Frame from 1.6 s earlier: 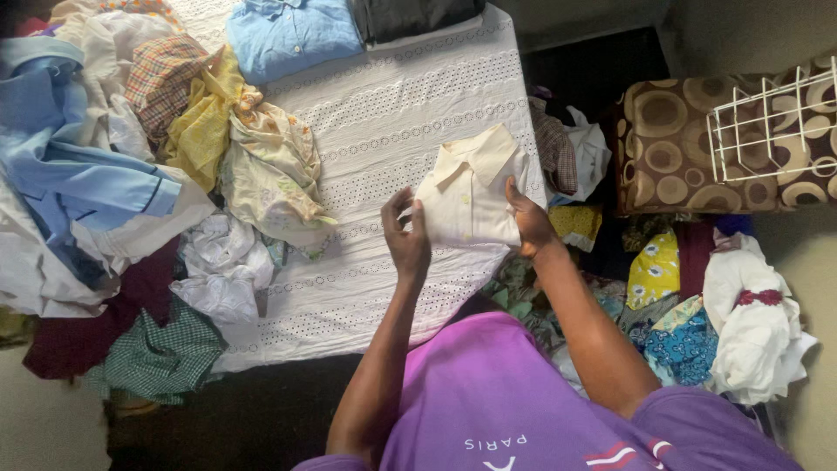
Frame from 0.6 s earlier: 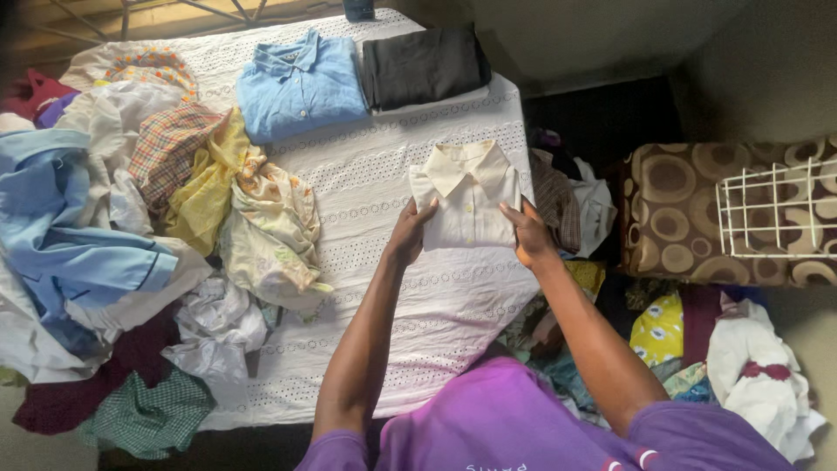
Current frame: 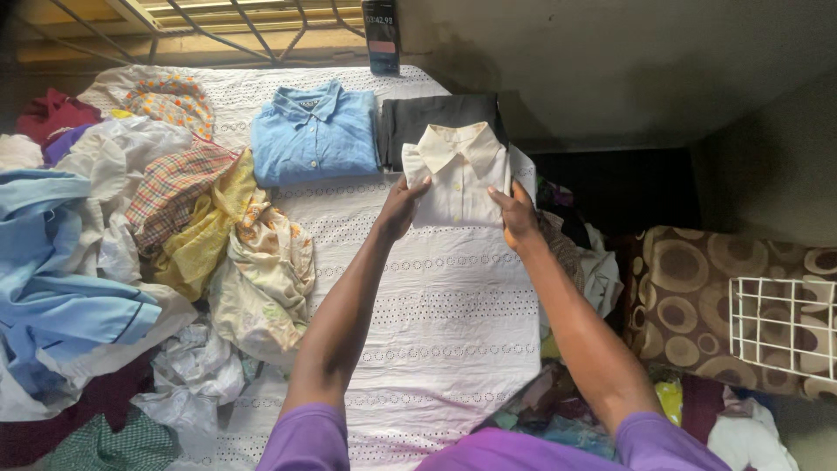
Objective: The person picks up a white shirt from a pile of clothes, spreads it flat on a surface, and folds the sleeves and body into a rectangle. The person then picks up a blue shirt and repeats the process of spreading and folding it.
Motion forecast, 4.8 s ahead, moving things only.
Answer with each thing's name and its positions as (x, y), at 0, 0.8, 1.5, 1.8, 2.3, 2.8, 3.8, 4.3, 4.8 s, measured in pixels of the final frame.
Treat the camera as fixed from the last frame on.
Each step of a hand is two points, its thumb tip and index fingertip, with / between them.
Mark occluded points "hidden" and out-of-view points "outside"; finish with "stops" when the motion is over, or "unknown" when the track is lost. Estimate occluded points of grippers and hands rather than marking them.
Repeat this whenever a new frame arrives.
folded cream collared shirt: (455, 177) (451, 105) (424, 124) stops
white long-sleeved shirt: (24, 395) (24, 395) (24, 395) (24, 395) (24, 395) outside outside outside outside
left hand: (430, 181)/(432, 170) (416, 155)/(431, 121) (381, 282)/(361, 264) (303, 329)/(288, 316) (97, 406)/(93, 394) outside outside outside outside
right hand: (492, 190)/(491, 176) (463, 143)/(480, 115) (388, 263)/(394, 245) (333, 325)/(333, 308) (136, 369)/(136, 352) outside outside outside outside

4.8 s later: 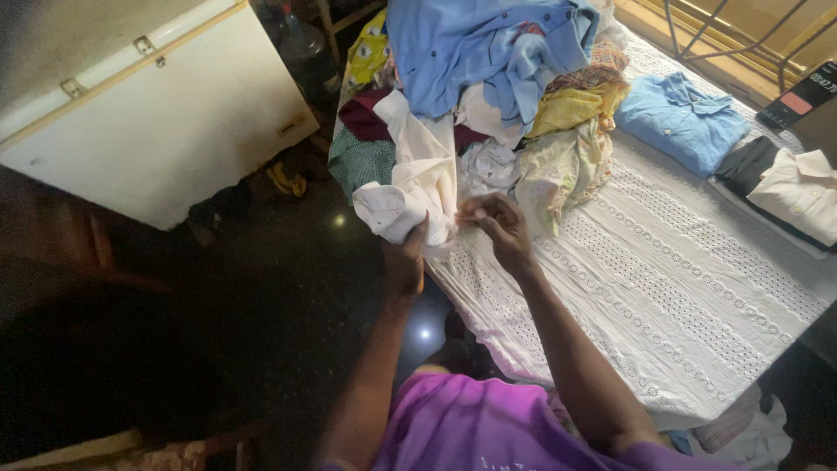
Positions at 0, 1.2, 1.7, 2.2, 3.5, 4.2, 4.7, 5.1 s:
white long-sleeved shirt: (412, 183) (428, 332) (444, 373) (445, 346) (523, 322) (586, 271) stops
left hand: (423, 220)/(415, 202) (403, 256)/(401, 241) (417, 282)/(420, 284) (450, 282)/(454, 283) (515, 232)/(528, 230) (646, 162)/(647, 160) (630, 170)/(630, 173) (610, 174)/(611, 153)
right hand: (474, 214)/(470, 203) (489, 348)/(484, 343) (478, 420)/(485, 405) (491, 407)/(490, 407) (614, 340)/(615, 339) (741, 256)/(744, 259) (713, 230)/(713, 240) (685, 247)/(706, 240)

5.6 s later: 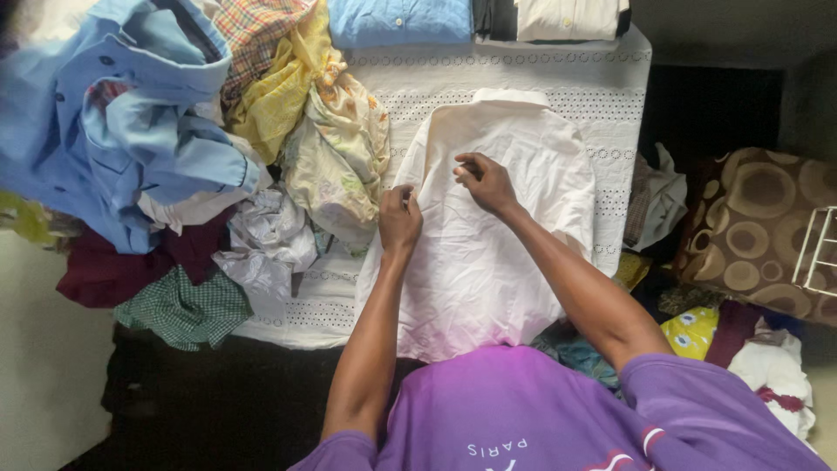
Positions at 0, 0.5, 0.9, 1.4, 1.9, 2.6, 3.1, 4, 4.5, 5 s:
white long-sleeved shirt: (487, 229) (486, 228) (491, 231) (488, 223) (477, 225) (471, 231) (473, 244) (457, 255) (458, 246) (481, 255)
left hand: (413, 196)/(410, 187) (417, 182)/(407, 177) (421, 191)/(402, 182) (396, 195)/(388, 195) (370, 146)/(367, 148) (313, 191)/(294, 182) (272, 229)/(273, 225) (278, 176)/(279, 185) (251, 161)/(265, 163) (246, 231)/(248, 209)
right hand: (461, 173)/(459, 161) (439, 192)/(432, 183) (444, 219)/(438, 213) (447, 213)/(440, 208) (428, 165)/(429, 130) (417, 176)/(431, 121) (413, 178)/(428, 137) (291, 224)/(296, 224) (253, 237)/(247, 213) (267, 225)/(264, 226)

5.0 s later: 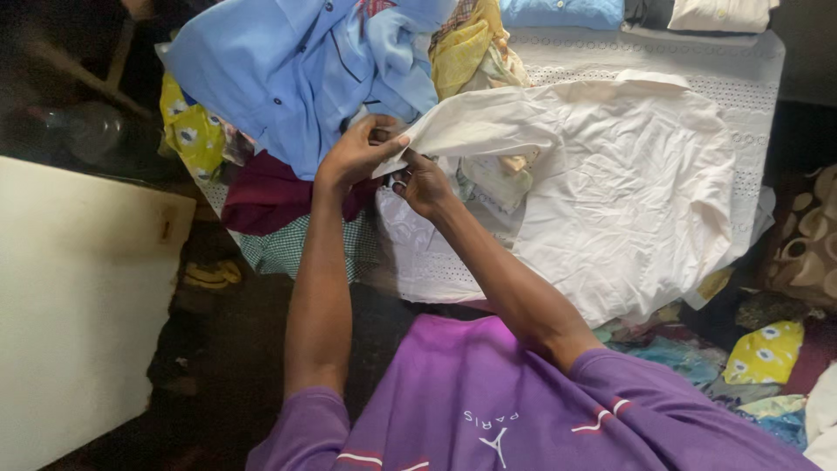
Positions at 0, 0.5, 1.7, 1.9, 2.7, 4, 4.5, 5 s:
white long-sleeved shirt: (621, 190) (622, 214) (617, 206) (620, 219) (582, 195) (603, 192) (611, 191) (605, 212)
left hand: (403, 137)/(394, 126) (383, 131)/(382, 121) (538, 262)/(531, 231) (550, 269)/(531, 237) (687, 232)/(677, 205) (575, 223)/(571, 213) (504, 240)/(491, 240) (508, 264)/(495, 242)
right hand: (406, 145)/(398, 149) (407, 170)/(402, 178) (641, 285)/(643, 278) (685, 288)/(690, 283) (707, 261)/(716, 268) (675, 248)/(668, 249) (646, 277)/(642, 273) (650, 289)/(655, 286)

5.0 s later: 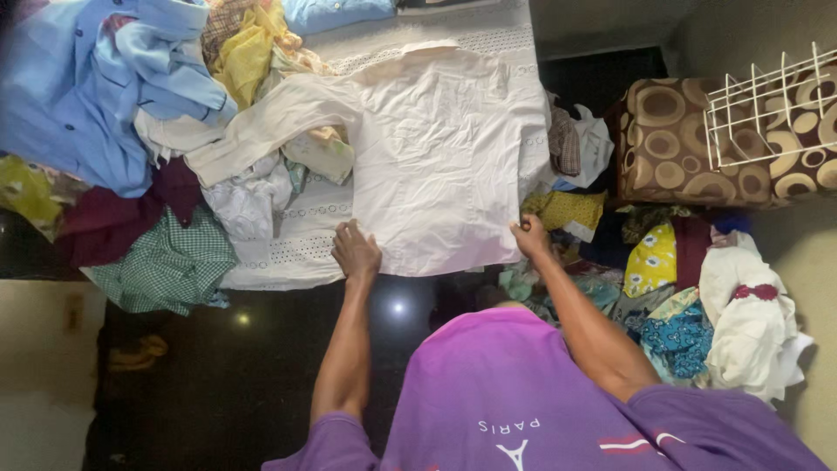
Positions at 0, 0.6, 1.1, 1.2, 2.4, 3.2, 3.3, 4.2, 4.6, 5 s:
white long-sleeved shirt: (438, 164) (446, 170) (448, 143) (447, 142) (454, 128) (446, 134) (443, 128) (409, 132) (411, 135) (420, 135)
left hand: (373, 238)/(354, 223) (502, 202)/(498, 181) (534, 144)/(528, 123) (534, 144)/(528, 124) (536, 80)/(526, 58) (513, 36)/(511, 51) (503, 32)/(506, 47) (413, 94)/(399, 71) (468, 55)/(461, 50) (465, 41)/(459, 50)
right hand: (508, 217)/(516, 214) (552, 177)/(557, 172) (563, 134)/(578, 110) (561, 134)/(577, 105) (561, 68)/(553, 64) (515, 143)/(525, 135) (513, 134)/(520, 127) (441, 139)/(442, 131) stops

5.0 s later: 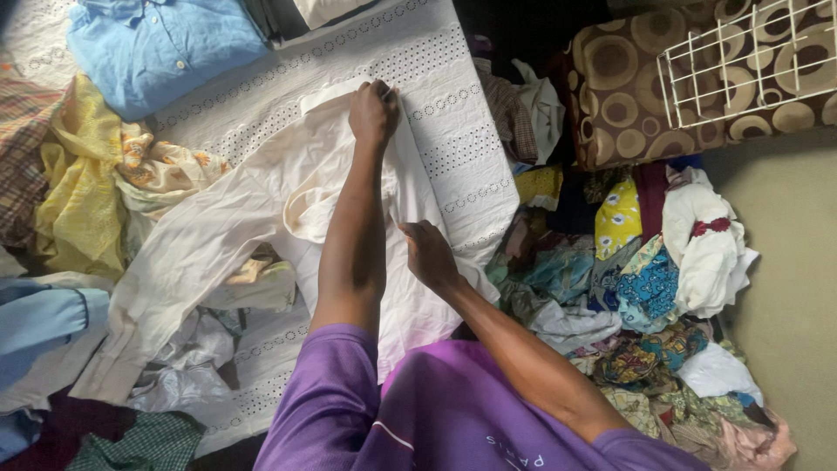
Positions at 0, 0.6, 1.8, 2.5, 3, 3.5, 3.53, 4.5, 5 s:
white long-sleeved shirt: (379, 229) (364, 235) (379, 239) (390, 239) (389, 234) (386, 240) (382, 243) (370, 250) (384, 254)
left hand: (394, 91)/(388, 100) (357, 155)/(353, 138) (411, 239)/(417, 224) (460, 312)/(448, 313) (452, 308)/(445, 307) (456, 330)/(444, 331) (453, 331)/(442, 332) (386, 244)/(368, 243) (342, 245)/(340, 245)
right hand: (410, 238)/(405, 226) (419, 243)/(406, 226) (476, 317)/(468, 294) (484, 284)/(482, 284) (482, 307)/(485, 293) (483, 321)/(487, 316) (482, 320)/(487, 313) (437, 287)/(437, 278) (419, 257)/(421, 249)

